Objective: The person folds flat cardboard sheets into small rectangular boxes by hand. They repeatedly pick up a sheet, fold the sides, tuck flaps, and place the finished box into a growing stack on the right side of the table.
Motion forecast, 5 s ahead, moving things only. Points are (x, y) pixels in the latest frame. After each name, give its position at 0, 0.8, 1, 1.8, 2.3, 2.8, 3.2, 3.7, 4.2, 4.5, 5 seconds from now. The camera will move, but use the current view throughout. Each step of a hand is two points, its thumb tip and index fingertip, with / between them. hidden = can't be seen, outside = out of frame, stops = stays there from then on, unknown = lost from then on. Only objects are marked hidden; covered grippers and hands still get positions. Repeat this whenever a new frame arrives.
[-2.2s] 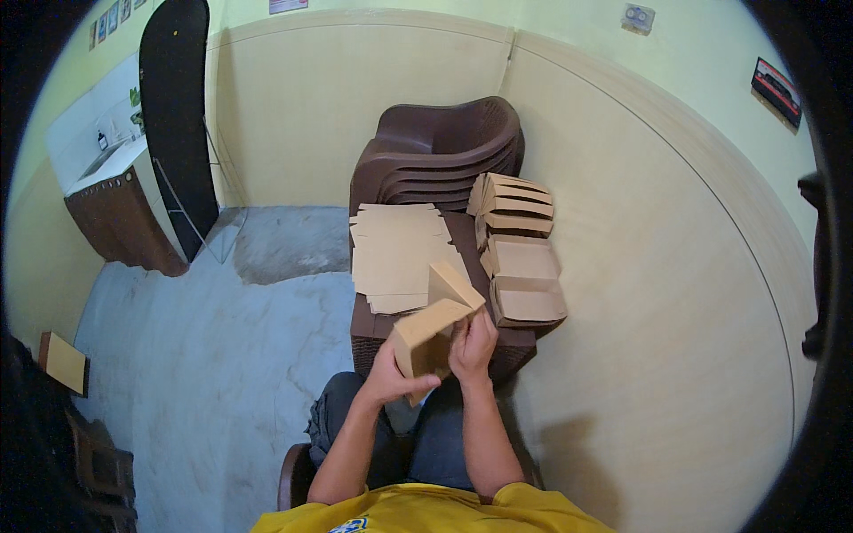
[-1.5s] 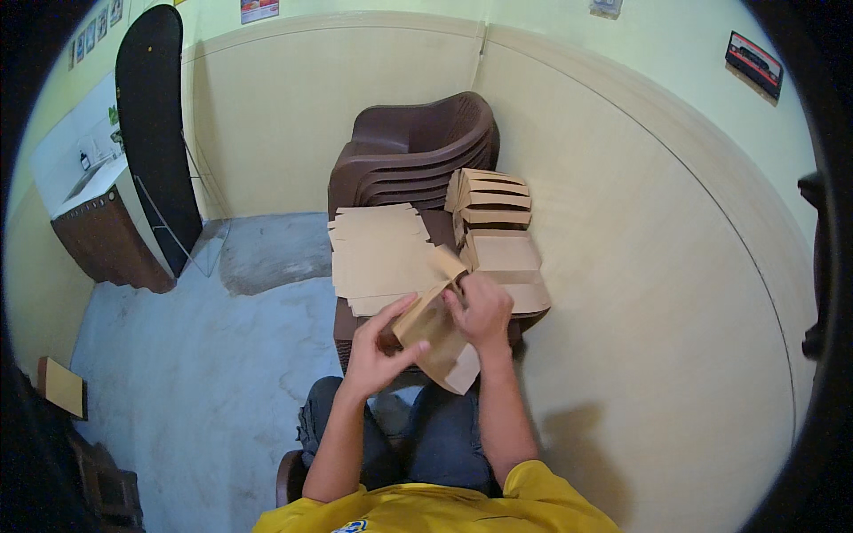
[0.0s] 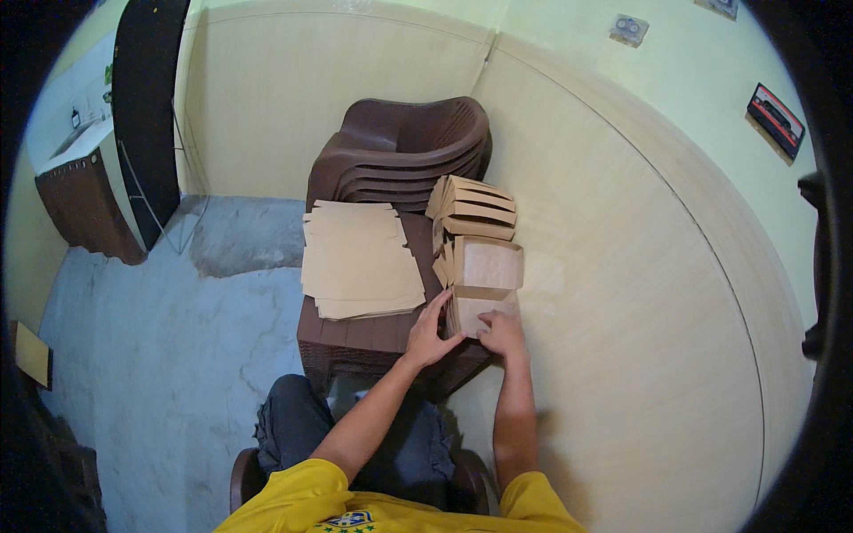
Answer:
flat die-cut cardboard sheet: (360, 259) (360, 259) (360, 259) (360, 259) (361, 259) (362, 255) (359, 254) (334, 273) (335, 283) stops
left hand: (464, 332)/(449, 292) (464, 334)/(442, 292) (463, 333)/(447, 294) (352, 301)/(349, 275) (352, 307)/(354, 299) (354, 280)/(351, 278) (357, 283)/(364, 274) (375, 301)/(381, 284) (377, 295)/(374, 266) (377, 295)/(375, 269) (373, 288)/(372, 265)
right hand: (478, 335)/(479, 316) (461, 328)/(474, 305) (457, 327)/(470, 305) (433, 293)/(438, 283) (378, 310)/(377, 297) (379, 281)/(384, 281) (380, 282)/(394, 264) (385, 275)/(397, 270) (383, 280)/(397, 279) (379, 252)/(397, 254) (384, 293)/(393, 285)

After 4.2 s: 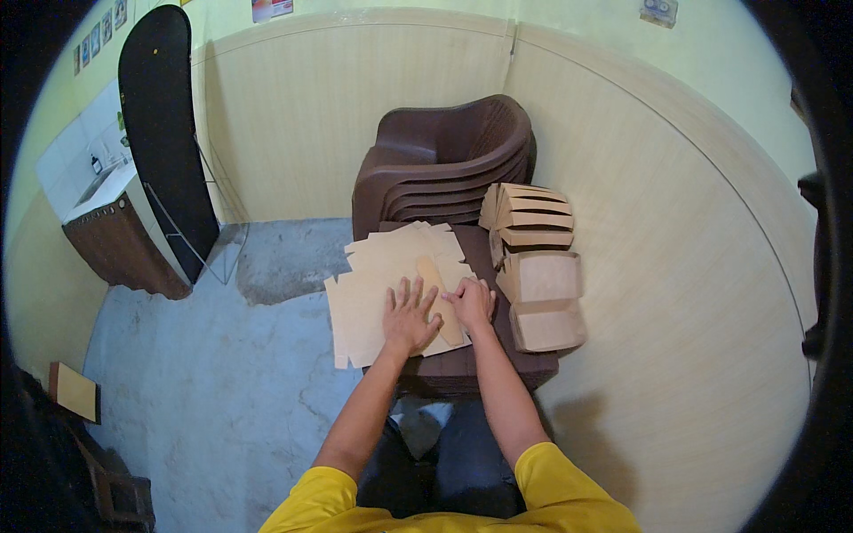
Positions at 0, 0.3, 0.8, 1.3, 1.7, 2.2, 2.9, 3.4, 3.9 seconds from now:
right hand: (442, 299)/(457, 296) (435, 270)/(454, 270) (445, 312)/(454, 302) (442, 289)/(454, 268) (436, 275)/(447, 257) (441, 316)/(453, 297) (475, 315)/(461, 307) (536, 313)/(524, 331) (468, 339)/(472, 323)

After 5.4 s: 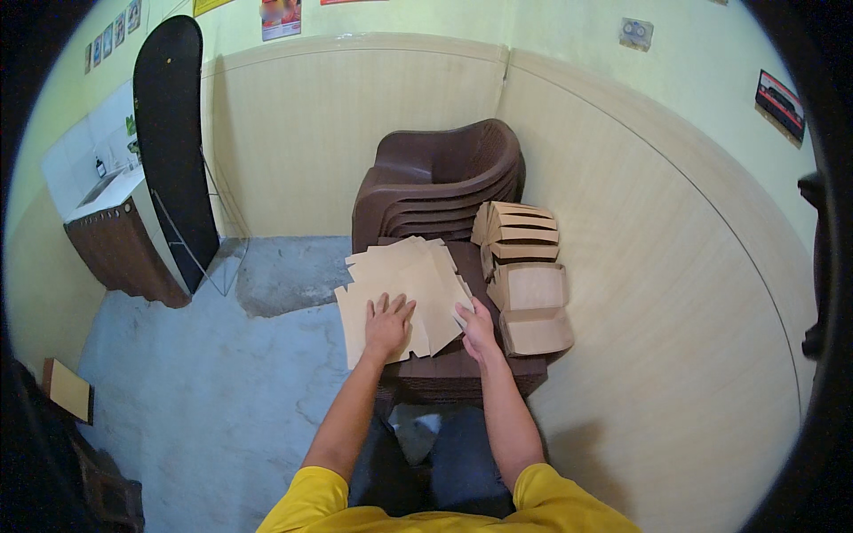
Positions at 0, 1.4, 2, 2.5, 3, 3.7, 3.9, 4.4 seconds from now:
flat die-cut cardboard sheet: (404, 309) (395, 320) (397, 323) (393, 315) (419, 299) (405, 319) stops
left hand: (408, 322)/(413, 302) (406, 305)/(403, 284) (405, 305)/(403, 284) (372, 288)/(347, 283) (405, 325)/(395, 309) (343, 342)/(353, 311) (339, 351)/(351, 311) (361, 354)/(375, 328)
right hand: (456, 304)/(454, 296) (418, 320)/(435, 318) (410, 290)/(425, 287) (399, 368)/(414, 320) (460, 312)/(475, 307) (429, 346)/(422, 328) (445, 346)/(423, 327) (457, 354)/(431, 332)

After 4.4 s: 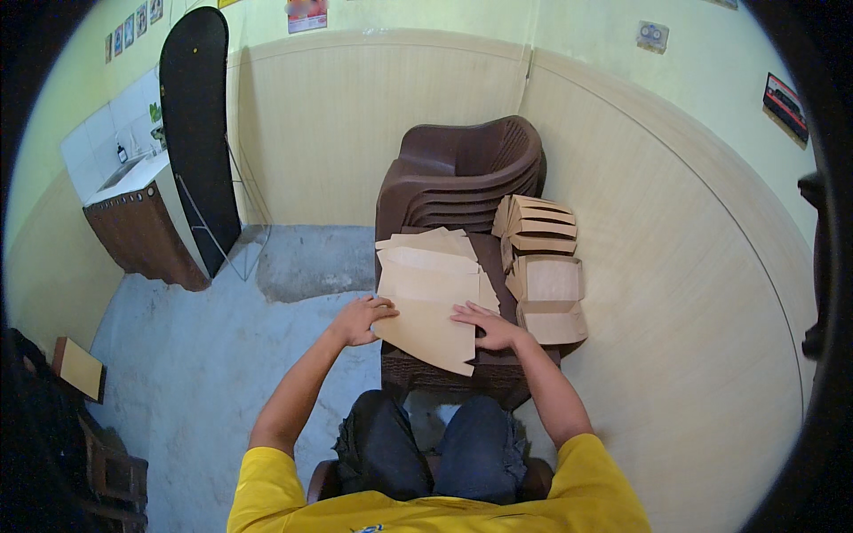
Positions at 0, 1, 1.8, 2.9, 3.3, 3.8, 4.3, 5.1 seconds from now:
flat die-cut cardboard sheet: (428, 306) (438, 296) (417, 304) (424, 296) (404, 308) (397, 313) stops
left hand: (381, 337)/(395, 313) (427, 318)/(415, 304) (435, 311)/(426, 297) (398, 293)/(378, 291) (458, 331)/(454, 311) (443, 314)/(442, 309) (445, 296)/(443, 294) (444, 296)/(440, 281)
right hand: (474, 342)/(450, 319) (463, 301)/(474, 293) (460, 283)/(466, 285) (439, 331)/(452, 314) (433, 344)/(446, 319) (457, 324)/(469, 310) (456, 318)/(463, 303) (446, 324)/(448, 320)

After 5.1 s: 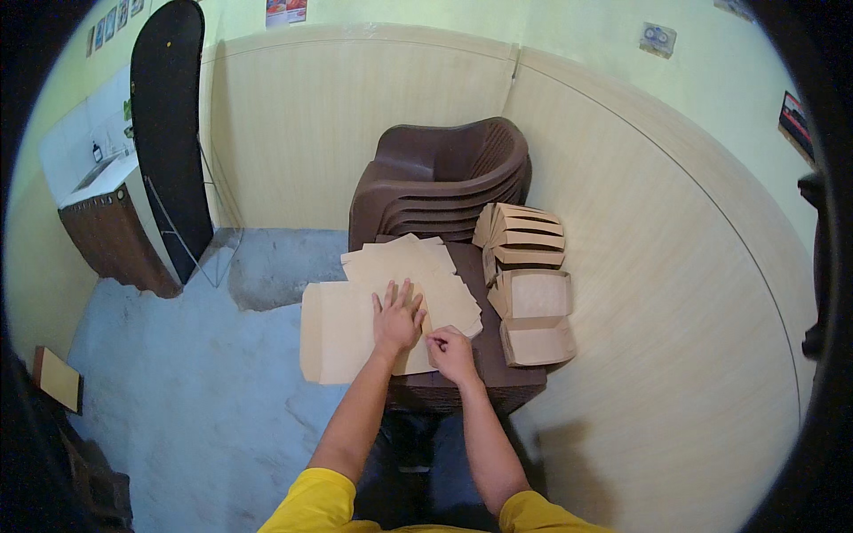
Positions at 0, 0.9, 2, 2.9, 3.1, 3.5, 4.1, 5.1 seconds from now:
right hand: (424, 343)/(426, 338) (425, 298)/(435, 300) (440, 354)/(447, 357) (449, 357)/(451, 349) (447, 353)/(450, 350) (444, 347)/(452, 334) (441, 348)/(455, 334) (438, 286)/(437, 278)

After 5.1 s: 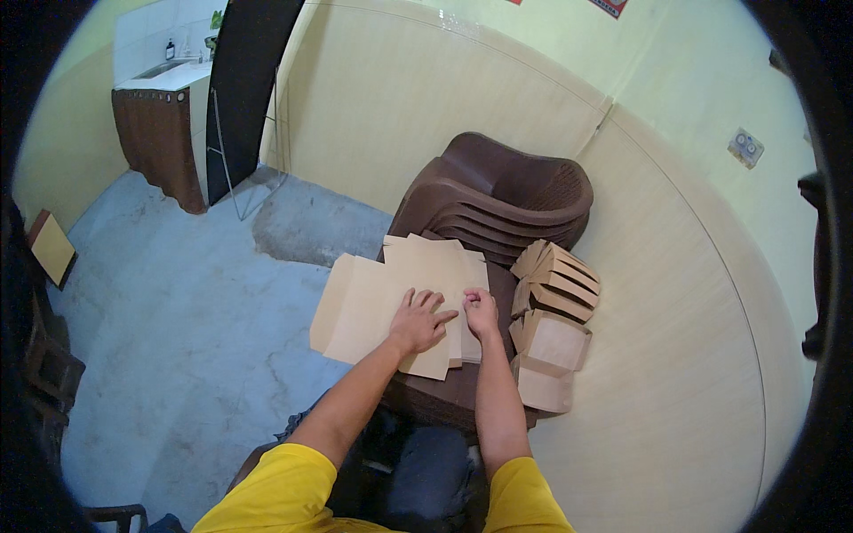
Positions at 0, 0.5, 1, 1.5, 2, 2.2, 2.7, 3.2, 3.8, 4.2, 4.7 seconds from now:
flat die-cut cardboard sheet: (388, 317) (387, 318) (386, 317) (385, 318) (386, 316) (387, 317) (395, 297) (407, 296) (405, 324) (407, 309) (407, 307)
left hand: (442, 327)/(455, 312) (444, 327)/(449, 299) (445, 327)/(450, 302) (442, 328)/(451, 302) (443, 323)/(441, 301) (442, 322)/(440, 306) (442, 319)/(436, 302) (422, 364)/(425, 308) (406, 387)/(421, 339) (424, 358)/(420, 335) (428, 334)/(423, 330)
right hand: (464, 299)/(467, 291) (467, 306)/(462, 307) (462, 296)/(469, 300) (461, 302)/(470, 301) (470, 311)/(471, 301) (455, 356)/(448, 331) (449, 352)/(450, 339) (454, 338)/(468, 321) (455, 375)/(483, 349) (451, 361)/(449, 345) (443, 340)/(454, 341)

